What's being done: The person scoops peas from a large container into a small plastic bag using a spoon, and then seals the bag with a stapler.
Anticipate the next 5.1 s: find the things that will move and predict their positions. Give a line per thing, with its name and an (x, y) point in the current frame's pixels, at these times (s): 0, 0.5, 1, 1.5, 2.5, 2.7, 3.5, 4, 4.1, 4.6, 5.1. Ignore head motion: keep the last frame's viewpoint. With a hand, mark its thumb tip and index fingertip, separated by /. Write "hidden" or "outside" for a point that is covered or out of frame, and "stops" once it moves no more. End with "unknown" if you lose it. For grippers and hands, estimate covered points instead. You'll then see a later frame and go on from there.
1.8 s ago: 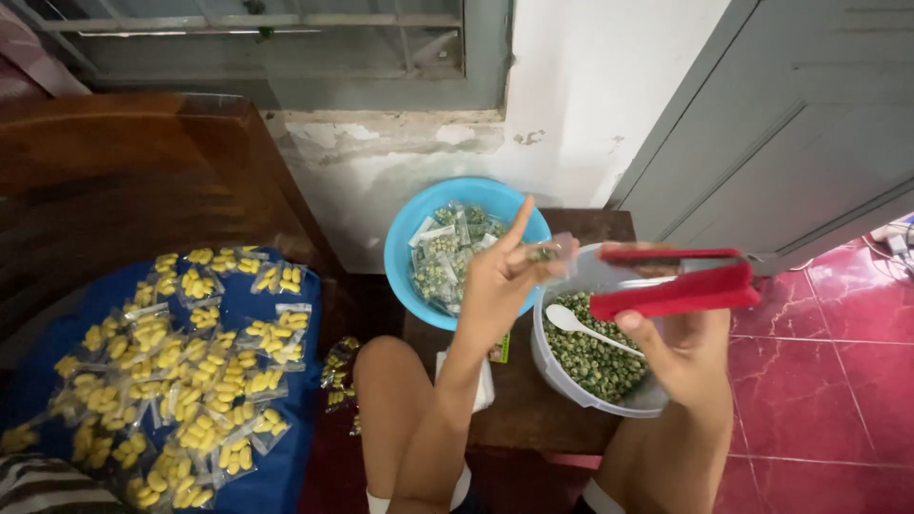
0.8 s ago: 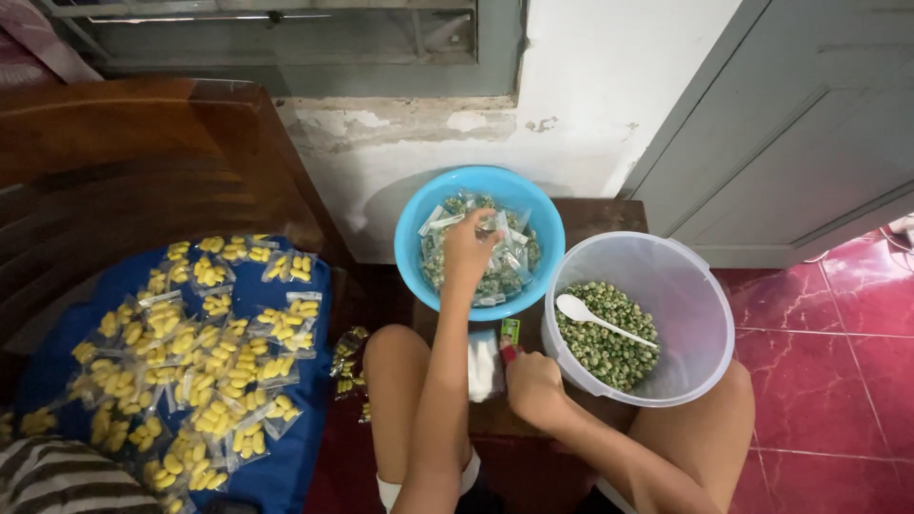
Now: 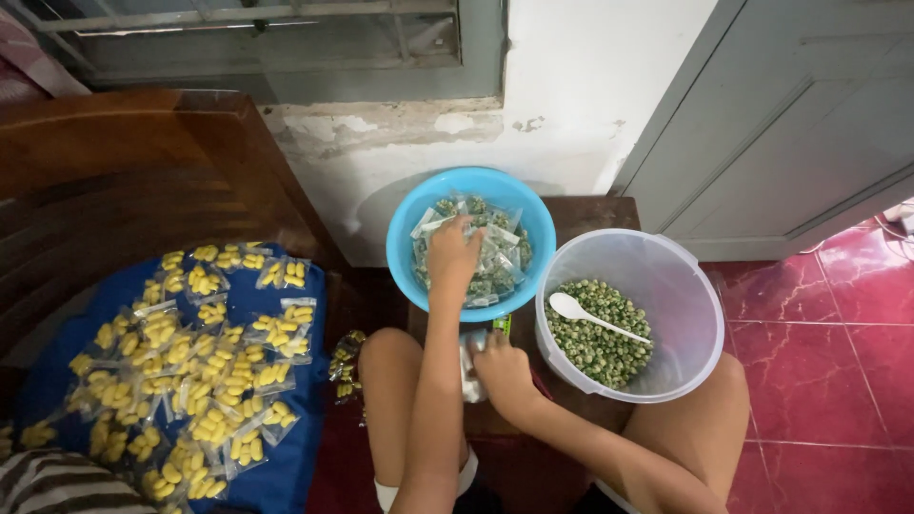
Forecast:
small clear plastic bag: hidden hidden (467, 354) (580, 266) (551, 288) (554, 289) (549, 286) (549, 285) (537, 280) (544, 297) (547, 310)
left hand: (484, 228)/(474, 219) (480, 218)/(473, 217) (457, 212)/(456, 206) (521, 250)/(528, 244) (551, 287)/(552, 283) (551, 289)/(550, 288) (559, 298)/(568, 278) (544, 303)/(566, 261) (540, 301)/(553, 256) (525, 309)/(539, 282) (540, 318)/(554, 294)
right hand: (479, 361)/(479, 348) (463, 362)/(470, 360) (466, 380)/(468, 379) (558, 292)/(553, 287) (581, 296)/(566, 298) (575, 295)/(566, 291) (575, 293)/(556, 291) (562, 296)/(555, 280) (557, 296)/(557, 276) (555, 315)/(553, 288) (560, 327)/(560, 299)

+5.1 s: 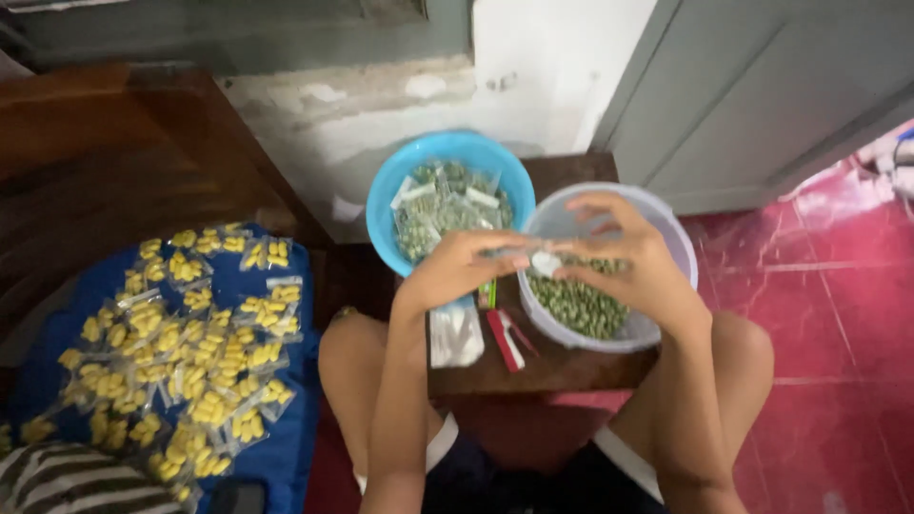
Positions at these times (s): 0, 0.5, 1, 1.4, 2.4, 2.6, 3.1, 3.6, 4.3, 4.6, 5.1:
small clear plastic bag: (540, 257) (562, 251) (557, 215) (544, 230) (559, 230) (559, 220) (557, 204) (555, 204) (536, 184) (534, 197) (535, 204)
white plastic spoon: (551, 267) (551, 267) (551, 267) (551, 267) (564, 254) (564, 237) (587, 253) (563, 239) (584, 213) (595, 205) (626, 193)
left hand: (533, 264)/(546, 242) (547, 265)/(549, 239) (530, 238)/(526, 219) (522, 243)/(524, 219) (536, 240)/(539, 222) (538, 235)/(538, 215) (539, 227)/(534, 208) (540, 225)/(536, 208) (524, 211)/(519, 188) (518, 216)/(515, 187) (515, 223)/(520, 200)
right hand: (554, 273)/(552, 244) (573, 268)/(569, 241) (562, 239)/(553, 211) (562, 236)/(553, 219) (584, 280)/(583, 282) (593, 260)/(584, 252) (604, 260)/(599, 258) (569, 244)/(569, 247) (605, 232)/(597, 227) (638, 214)/(613, 212) (678, 204)/(654, 204)

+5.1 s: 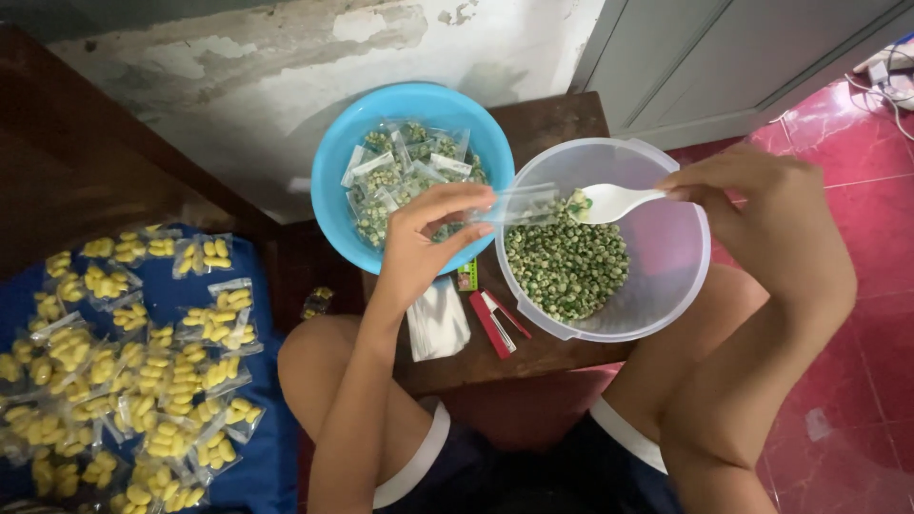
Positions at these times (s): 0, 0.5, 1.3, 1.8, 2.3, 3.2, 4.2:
small clear plastic bag: (514, 206) (520, 215) (523, 205) (502, 184) (482, 171) (504, 189) (512, 195)
white plastic spoon: (637, 197) (563, 200) (558, 198) (594, 167) (621, 156) (590, 269) (582, 261)
left hand: (490, 230)/(494, 202) (505, 235)/(504, 196) (489, 218)/(506, 187) (477, 208)/(492, 170) (461, 194)/(472, 164) (469, 202)/(485, 175) (472, 200)/(494, 183)
right hand: (692, 186)/(662, 189) (608, 196)/(589, 198) (600, 193)/(588, 194) (622, 170)/(652, 144) (661, 159)/(680, 152) (596, 253)/(580, 254) (624, 211)/(585, 218)

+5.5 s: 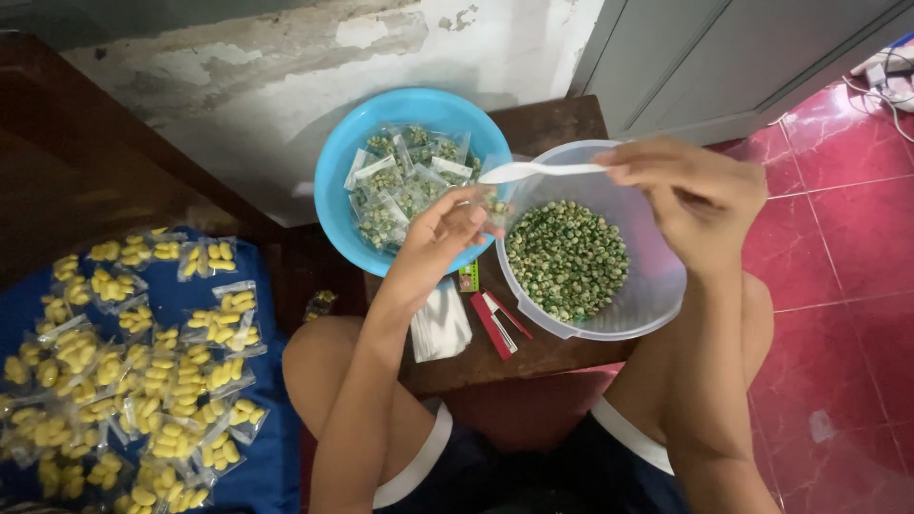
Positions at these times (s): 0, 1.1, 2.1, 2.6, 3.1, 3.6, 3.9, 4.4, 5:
small clear plastic bag: (500, 193) (477, 169) (500, 174) (502, 182) (505, 194) (512, 202) (523, 219) (535, 215) (550, 210)
white plastic spoon: (563, 170) (590, 253) (561, 248) (561, 248) (561, 248) (561, 248) (561, 248) (561, 248) (624, 253)
left hand: (483, 214)/(495, 193) (451, 192)/(460, 197) (478, 201)/(483, 199) (463, 196)/(472, 201) (488, 204)/(486, 187) (507, 227)/(506, 213) (511, 224)/(508, 209) (529, 228)/(528, 216) (541, 230)/(539, 221)
right hand: (642, 166)/(626, 177) (601, 223)/(579, 208) (514, 219)/(508, 216) (534, 215)/(527, 214) (524, 223)/(517, 209) (527, 223)/(529, 214) (542, 228)/(541, 184) (572, 240)/(571, 226) (596, 278)/(592, 270)

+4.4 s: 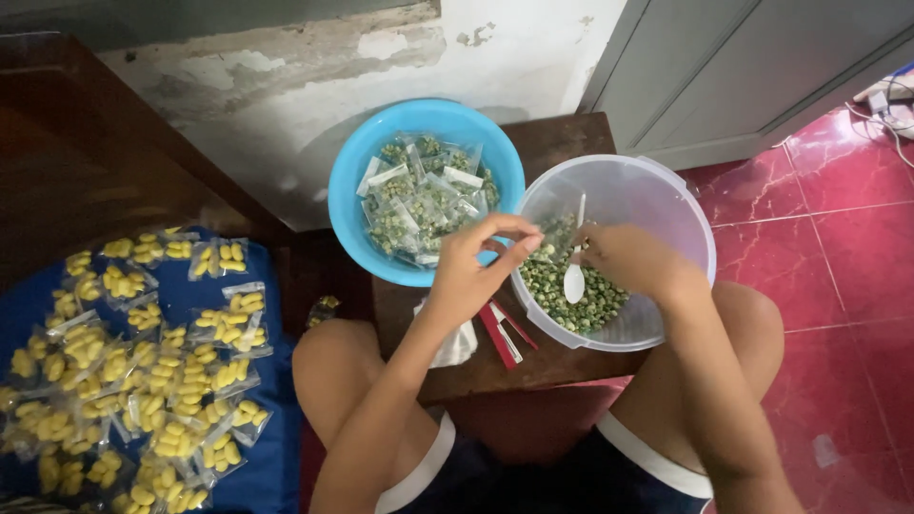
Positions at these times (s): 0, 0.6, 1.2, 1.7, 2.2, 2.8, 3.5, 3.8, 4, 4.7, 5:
small clear plastic bag: (547, 228) (562, 224) (562, 223) (561, 224) (556, 222) (536, 221) (537, 256) (539, 256) (537, 246) (506, 203) (513, 204)
white plastic spoon: (577, 254) (633, 269) (593, 271) (593, 273) (577, 277) (623, 229) (641, 252) (605, 250) (590, 216) (590, 239) (587, 268)
left hand: (541, 240)/(540, 229) (553, 243)/(551, 234) (550, 243)/(549, 234) (552, 243)/(550, 235) (537, 237)/(536, 225) (509, 230)/(520, 218) (521, 251)/(535, 234) (524, 254)/(537, 234) (518, 251)/(527, 226) (501, 224)/(502, 196) (504, 222)/(508, 197)
right hand: (580, 254)/(579, 240) (602, 292)/(598, 285) (575, 299)/(575, 301) (575, 293)/(576, 295) (570, 278)/(574, 288) (634, 218)/(658, 232) (638, 240)/(672, 271) (609, 233)/(620, 261) (609, 215)/(574, 198) (586, 236)/(577, 240) (585, 229)/(572, 218)

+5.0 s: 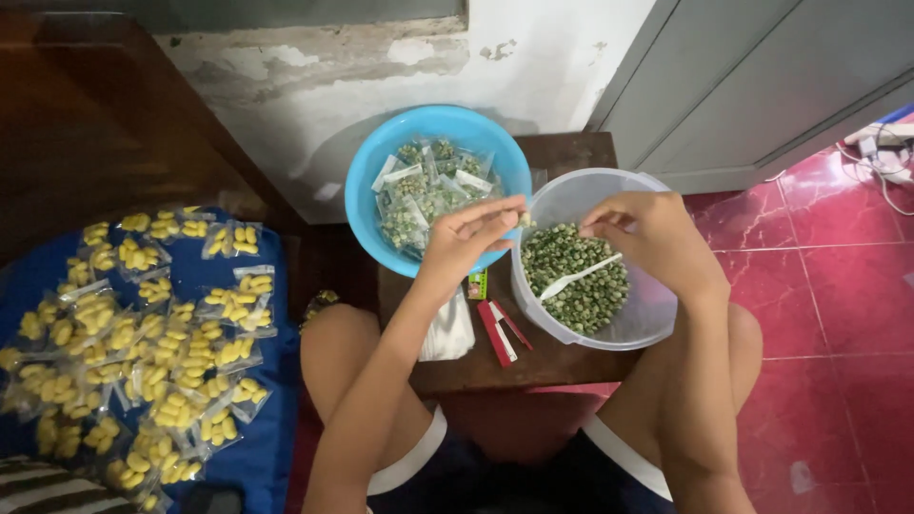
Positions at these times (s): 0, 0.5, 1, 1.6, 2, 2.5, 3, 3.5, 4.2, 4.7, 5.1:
small clear plastic bag: (526, 203) (576, 177) (592, 185) (575, 180) (577, 167) (568, 181) (556, 168) (555, 166) (559, 170) (550, 169) (489, 146)
left hand: (516, 219)/(521, 197) (566, 175)/(571, 151) (566, 162)/(575, 116) (557, 173)/(560, 122) (559, 169)/(561, 120) (543, 164)/(555, 148) (544, 148)/(552, 149) (532, 148)/(554, 145) (548, 158)/(548, 122) (538, 165)/(562, 153) (471, 139)/(493, 132)
right hand: (589, 233)/(578, 222) (584, 166)/(583, 143) (620, 168)/(604, 135) (616, 172)/(576, 144) (589, 172)/(591, 124) (587, 176)/(584, 153) (580, 170)/(579, 148) (575, 163)/(585, 139) (578, 158)/(595, 152) (577, 162)/(596, 157) (555, 356)/(501, 340)

